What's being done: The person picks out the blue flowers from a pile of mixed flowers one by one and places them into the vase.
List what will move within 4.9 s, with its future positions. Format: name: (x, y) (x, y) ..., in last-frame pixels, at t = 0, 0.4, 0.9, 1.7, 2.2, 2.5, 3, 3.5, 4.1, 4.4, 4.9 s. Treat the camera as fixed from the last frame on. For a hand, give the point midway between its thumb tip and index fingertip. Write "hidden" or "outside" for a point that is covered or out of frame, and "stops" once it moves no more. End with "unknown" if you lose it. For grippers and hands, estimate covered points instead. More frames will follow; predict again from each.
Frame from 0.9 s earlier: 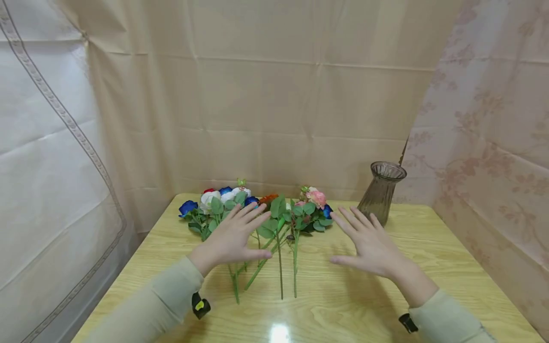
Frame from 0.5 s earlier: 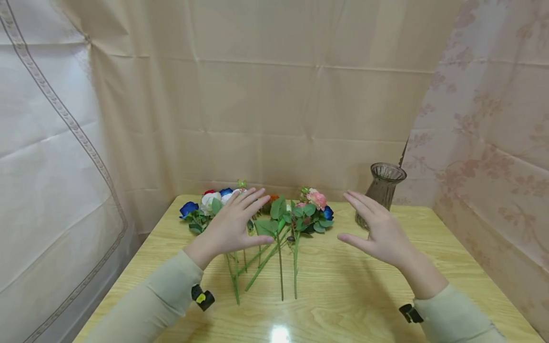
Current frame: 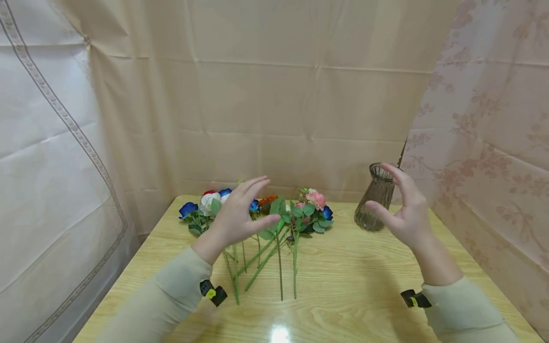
smoky ribbed glass vase: (376, 196) (376, 196) (376, 196) (376, 196) (376, 196) (376, 196) (376, 195) (375, 195) (372, 198) (371, 201) (370, 207)
left hand: (275, 198) (280, 188) (288, 184) (306, 193) (313, 199) (317, 203) (319, 204) (320, 205) (317, 206) (317, 207) (317, 216)
right hand: (377, 186) (402, 168) (415, 172) (401, 180) (389, 189) (384, 191) (381, 191) (382, 192) (379, 195) (379, 196) (376, 203)

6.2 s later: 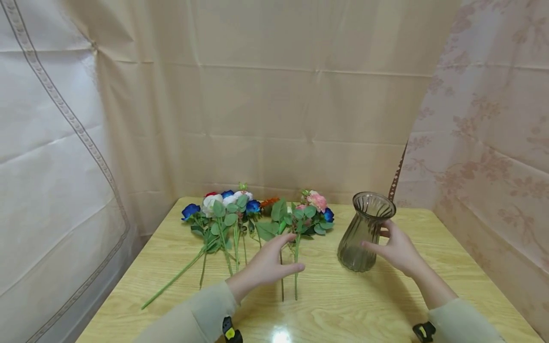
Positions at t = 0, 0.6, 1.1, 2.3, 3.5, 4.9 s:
left hand: (301, 248) (298, 251) (291, 236) (266, 224) (299, 261) (296, 263)

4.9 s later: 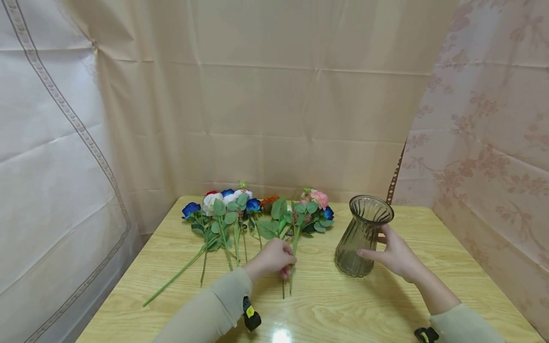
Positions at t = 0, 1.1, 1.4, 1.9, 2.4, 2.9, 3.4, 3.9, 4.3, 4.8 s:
pink flower stem: (307, 213) (320, 216) (325, 233) (325, 244) stops
left hand: (296, 260) (299, 255) (303, 268) (308, 285) (309, 280) (304, 251) (295, 233) (291, 245) (286, 267) (284, 276)

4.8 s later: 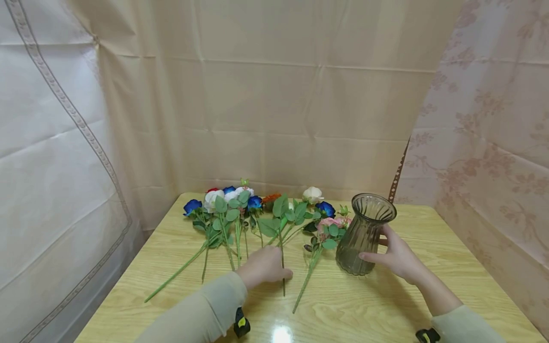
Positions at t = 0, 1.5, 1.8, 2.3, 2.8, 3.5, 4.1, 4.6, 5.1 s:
orange flower stem: (279, 212) (283, 209) (287, 205) (288, 194) (288, 194) (306, 201) (331, 215) (327, 235) (326, 234)
left hand: (285, 273) (273, 255) (273, 248) (270, 240) (267, 238) (280, 249) (297, 266) (301, 282) (300, 275)

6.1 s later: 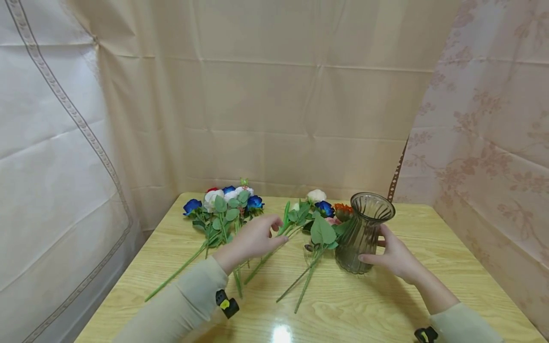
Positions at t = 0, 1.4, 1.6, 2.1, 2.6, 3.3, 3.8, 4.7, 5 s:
blue rose stem: (315, 215) (315, 215) (315, 215) (315, 215) (314, 215) (314, 215) (313, 214) (308, 201) (305, 193)
left hand: (288, 233) (292, 228) (292, 231) (292, 239) (289, 243) (284, 251) (281, 246) (286, 239) (284, 232)

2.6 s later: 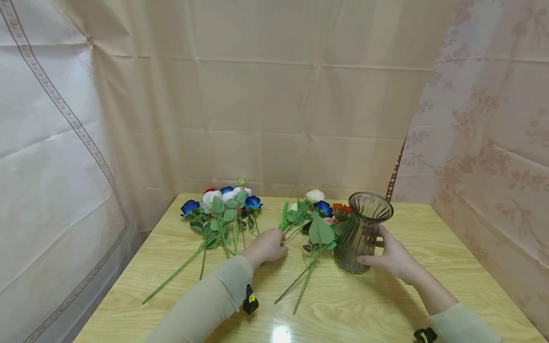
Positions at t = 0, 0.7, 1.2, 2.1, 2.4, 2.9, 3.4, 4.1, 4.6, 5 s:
blue rose stem: (312, 215) (312, 215) (311, 215) (306, 202) (302, 193) (296, 180) (289, 184) (282, 188) stops
left hand: (288, 244) (282, 252) (280, 247) (284, 240) (282, 233) (276, 225) (271, 233) (264, 240) stops
right hand: (364, 240) (364, 240) (364, 242) (364, 242) (364, 241) (365, 241) (366, 240) (366, 240) (367, 239) (379, 240)

